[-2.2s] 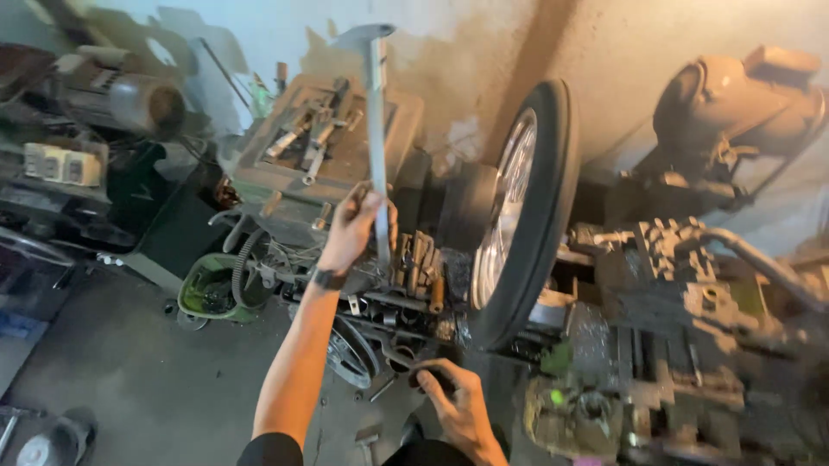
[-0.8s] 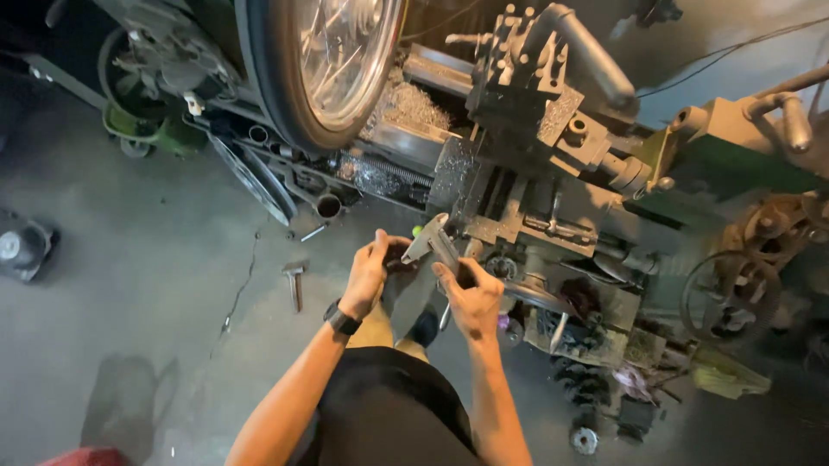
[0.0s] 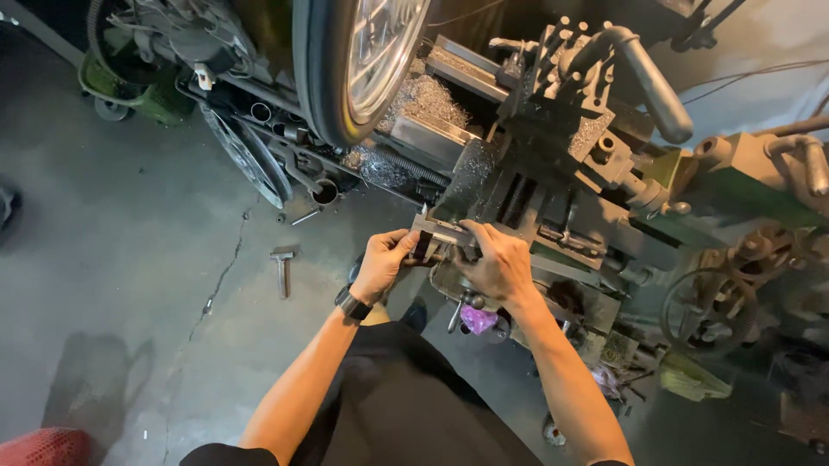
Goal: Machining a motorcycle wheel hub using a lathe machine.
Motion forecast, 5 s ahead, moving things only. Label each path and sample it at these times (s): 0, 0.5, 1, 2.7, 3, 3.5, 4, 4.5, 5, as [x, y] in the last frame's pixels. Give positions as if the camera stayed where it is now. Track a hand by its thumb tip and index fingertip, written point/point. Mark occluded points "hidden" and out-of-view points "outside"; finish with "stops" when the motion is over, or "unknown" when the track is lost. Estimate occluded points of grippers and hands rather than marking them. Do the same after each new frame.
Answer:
steel vernier caliper: [464, 239] [445, 270] [462, 299] outside outside outside hidden hidden hidden
small metal bearing: [417, 250] [409, 265] [433, 288] hidden [455, 138] hidden hidden hidden hidden
left hand: [414, 234]/[428, 239] [409, 239]/[422, 253] [437, 261]/[443, 275] [439, 187]/[448, 195] [447, 120]/[464, 129] [436, 97]/[446, 99] [438, 125]/[443, 128] [444, 165]/[446, 165] [456, 182]/[454, 179]
right hand: [456, 251]/[464, 221] [448, 285]/[453, 262] [465, 319]/[467, 306] [606, 1]/outside [531, 8]/outside [486, 32]/[463, 22] [473, 68]/[461, 61] [507, 70]/[497, 63] [511, 70]/[503, 64]

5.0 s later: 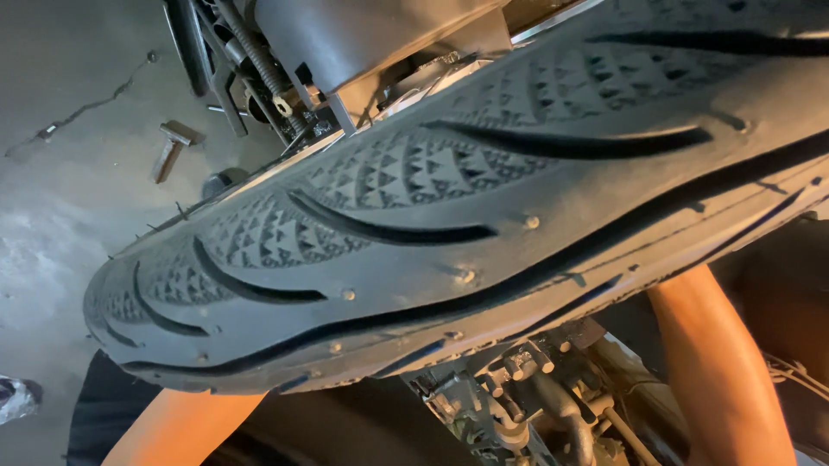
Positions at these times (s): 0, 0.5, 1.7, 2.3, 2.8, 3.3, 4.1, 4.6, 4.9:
small metal bearing: hidden hidden hidden outside hidden hidden hidden hidden [290, 395]
spoked motorcycle wheel with tire: [466, 214] [466, 214] [466, 214] [466, 214] [466, 214] [662, 298] [527, 256] [496, 191] [496, 191]
lathe carriage handwheel: outside outside outside outside outside outside outside outside [395, 354]
left hand: [410, 292]/[412, 277] [406, 299]/[409, 283] [451, 302]/[459, 288] outside unknown
right hand: [576, 222]/[577, 197] [582, 204]/[584, 183] [569, 243]/[580, 221] [692, 396]/[680, 362] unknown

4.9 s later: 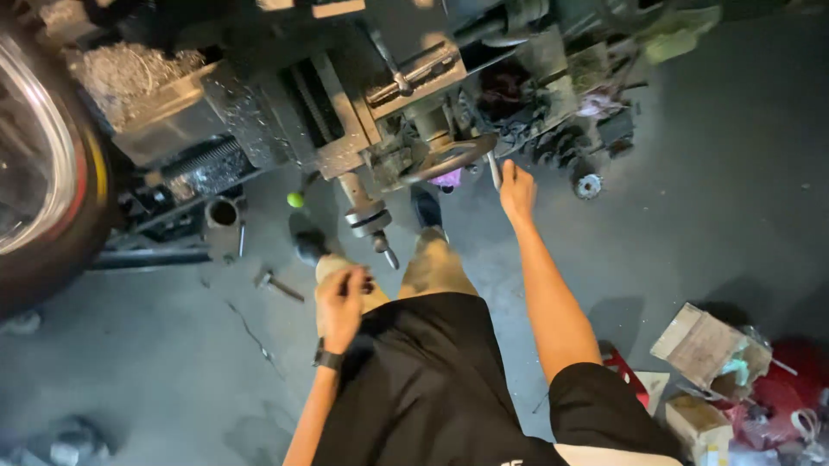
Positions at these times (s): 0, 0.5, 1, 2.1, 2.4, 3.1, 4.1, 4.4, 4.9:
small metal bearing: [355, 285] [447, 245] [457, 234] hidden hidden hidden hidden hidden hidden
lathe carriage handwheel: [449, 159] [455, 162] [469, 155] [452, 177] [465, 183] [429, 172] [414, 182] [412, 184] [422, 181]
left hand: [359, 272]/[364, 271] [452, 236]/[454, 237] [463, 223]/[465, 222] [453, 228]/[458, 235] [476, 220]/[482, 225] [420, 169]/[406, 177] [418, 168]/[398, 197] [403, 177]/[392, 205] [395, 185]/[404, 199]
right hand: [511, 158]/[510, 171] [476, 160]/[480, 161] [461, 198]/[460, 198] [505, 188]/[491, 206] [454, 195]/[451, 206] [470, 184]/[478, 178] [435, 185]/[447, 172] [426, 193]/[439, 168] [453, 179]/[447, 162]

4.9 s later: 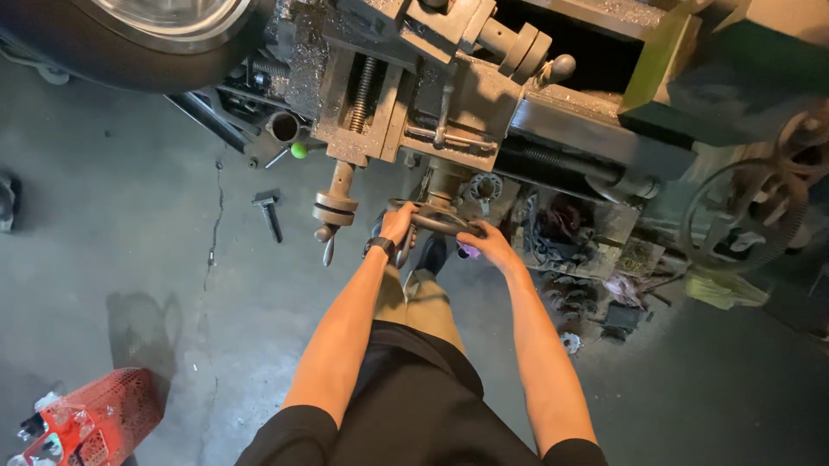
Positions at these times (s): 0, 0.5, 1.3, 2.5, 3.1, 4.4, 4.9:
left hand: [414, 207]/[413, 223] [406, 226]/[404, 223] [440, 204]/[432, 209] [448, 202]/[447, 209] [426, 205]/[429, 211] [435, 204]/[432, 215] [424, 202]/[426, 208]
right hand: [459, 237]/[466, 223] [448, 227]/[469, 222] [435, 218]/[469, 216] [443, 221]/[463, 217] [458, 230]/[478, 212] [435, 224]/[463, 219] [457, 230]/[466, 232]

